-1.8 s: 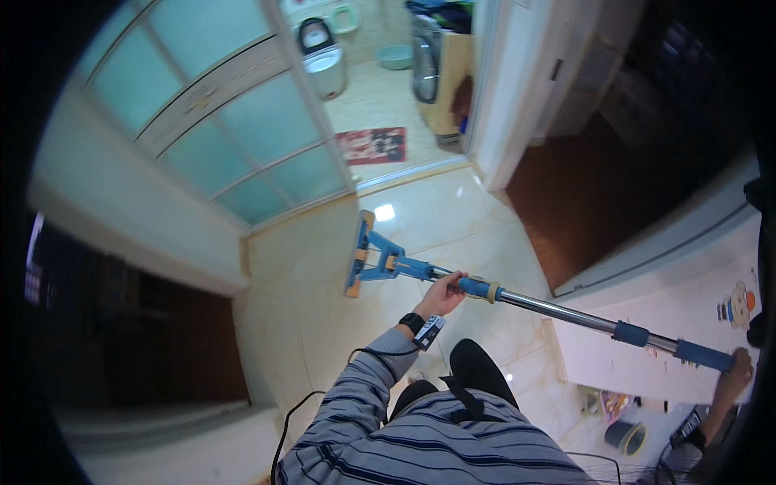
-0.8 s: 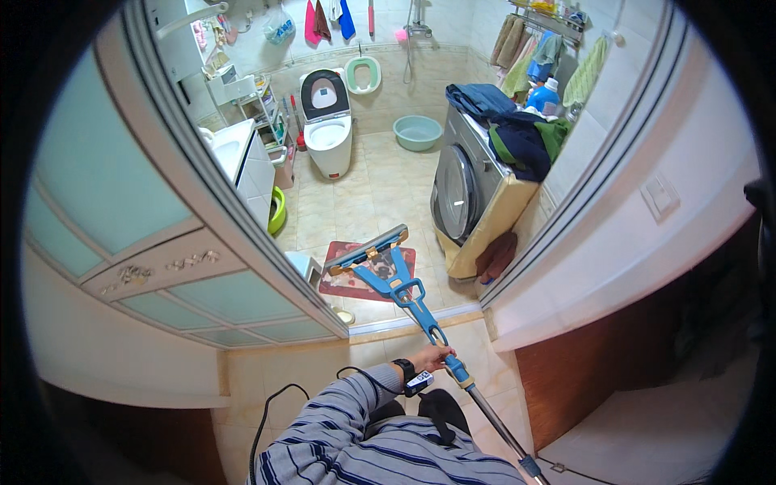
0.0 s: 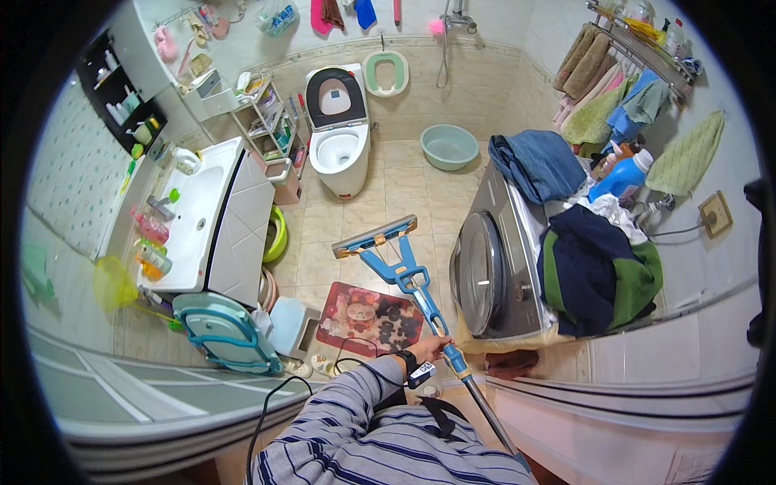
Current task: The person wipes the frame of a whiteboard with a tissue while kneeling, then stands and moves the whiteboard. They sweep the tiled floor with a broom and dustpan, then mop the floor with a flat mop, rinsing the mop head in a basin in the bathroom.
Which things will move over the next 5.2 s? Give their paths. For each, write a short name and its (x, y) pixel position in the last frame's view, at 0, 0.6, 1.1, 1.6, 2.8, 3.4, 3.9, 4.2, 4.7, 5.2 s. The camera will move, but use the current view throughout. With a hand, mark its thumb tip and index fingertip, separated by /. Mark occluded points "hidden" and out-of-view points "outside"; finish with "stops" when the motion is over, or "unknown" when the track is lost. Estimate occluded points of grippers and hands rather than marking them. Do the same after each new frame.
blue sponge mop with metal handle: (456, 360) (429, 247) (449, 185) (447, 152) (446, 141) (449, 162) (456, 150) (453, 147) (448, 146) (457, 138)
left hand: (449, 337)/(451, 340) (428, 234)/(426, 234) (458, 199)/(459, 203) (452, 179)/(451, 181) (449, 165)/(447, 170) (419, 144)/(418, 150) (439, 129)/(438, 136) (438, 126)/(436, 132) (452, 140)/(446, 145) (457, 127)/(453, 130)
right hand: outside (491, 403)/(494, 406) (473, 293)/(481, 299) (444, 200)/(450, 209) (434, 149)/(436, 155) (442, 199)/(448, 206) (451, 169)/(453, 173) (443, 154)/(445, 163) (448, 142)/(446, 149) (451, 147)/(447, 154)

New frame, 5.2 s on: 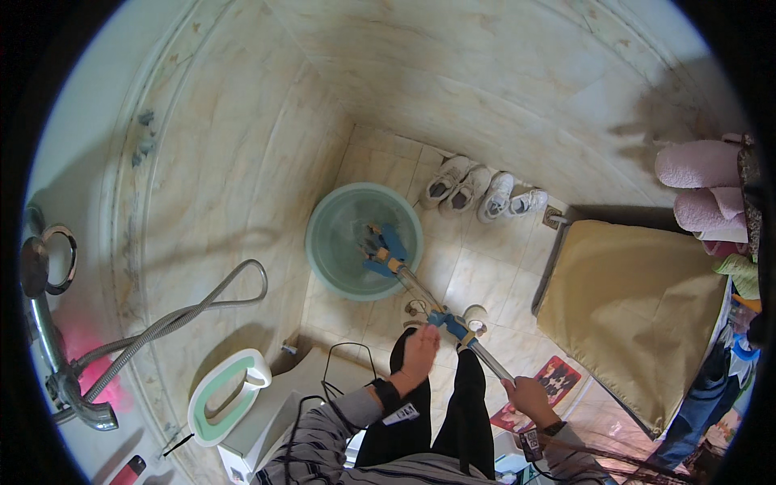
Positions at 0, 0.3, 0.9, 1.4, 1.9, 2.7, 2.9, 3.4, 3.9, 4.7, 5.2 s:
blue sponge mop with metal handle: (458, 330) (453, 328) (457, 320) (445, 311) (445, 313) (439, 310) (442, 312) (452, 327) (483, 356) (467, 345) (468, 328)
left hand: (435, 326)/(437, 335) (451, 340)/(444, 341) (365, 291)/(362, 283) (350, 309)/(351, 307) (351, 309)/(354, 309) (349, 310)/(354, 310) (350, 310)/(354, 309) (363, 290)/(366, 288) (377, 261)/(390, 284) (470, 366)/(468, 372) (356, 284)/(358, 281)
right hand: (504, 381)/(516, 392) (497, 377)/(511, 386) (505, 370)/(519, 376) (489, 356)/(504, 364) (487, 354)/(502, 362) (481, 352)/(496, 361) (484, 355)/(500, 363) (503, 388)/(519, 385) (539, 415)/(554, 415) (515, 396)/(533, 398) (520, 378)/(534, 383)

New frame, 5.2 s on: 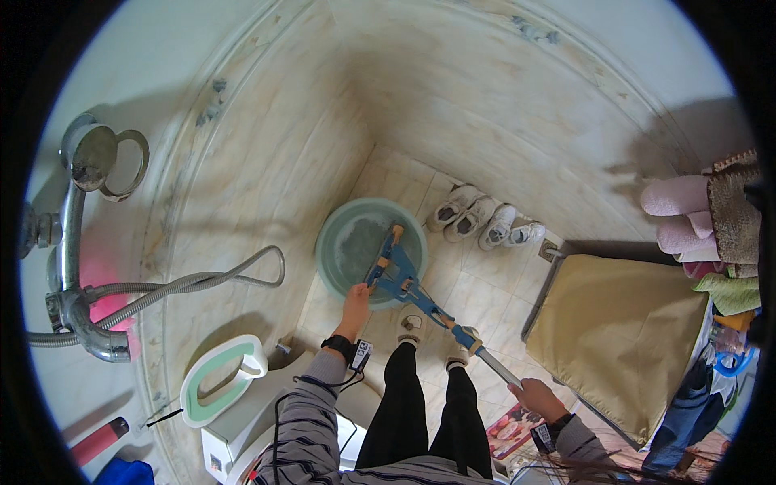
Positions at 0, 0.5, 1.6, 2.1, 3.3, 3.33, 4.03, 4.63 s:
blue sponge mop with metal handle: (466, 338) (454, 328) (478, 367) (491, 388) (468, 360) (468, 360) (494, 377) (478, 368)
left hand: (365, 288)/(366, 286) (349, 297)/(355, 298) (372, 277)/(387, 274) (391, 279)/(417, 279) (508, 386)/(508, 381) (508, 386)/(508, 381) (461, 348)/(466, 342) (516, 402)/(515, 392)
right hand: (511, 386)/(524, 394) (491, 370)/(504, 378) (533, 425)/(545, 431) (547, 444)/(559, 452) (523, 419)/(536, 428) (522, 420)/(535, 428) (545, 431)/(556, 434) (537, 426)/(550, 431)

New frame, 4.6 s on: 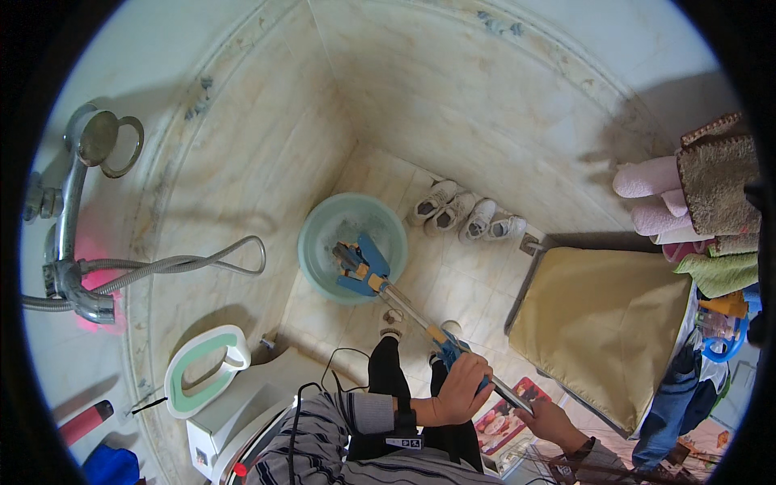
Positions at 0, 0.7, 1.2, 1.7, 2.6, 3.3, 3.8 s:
blue sponge mop with metal handle: (453, 353) (444, 353) (480, 366) (511, 357) (366, 20) hidden hidden
left hand: (491, 385)/(489, 375) (479, 382)/(477, 372) (406, 324)/(413, 297) (485, 340)/(489, 318) (397, 61)/(372, 46) unknown
right hand: (517, 413)/(532, 419) (515, 420)/(528, 424) (546, 433)/(559, 424) (653, 411)/(659, 408) unknown

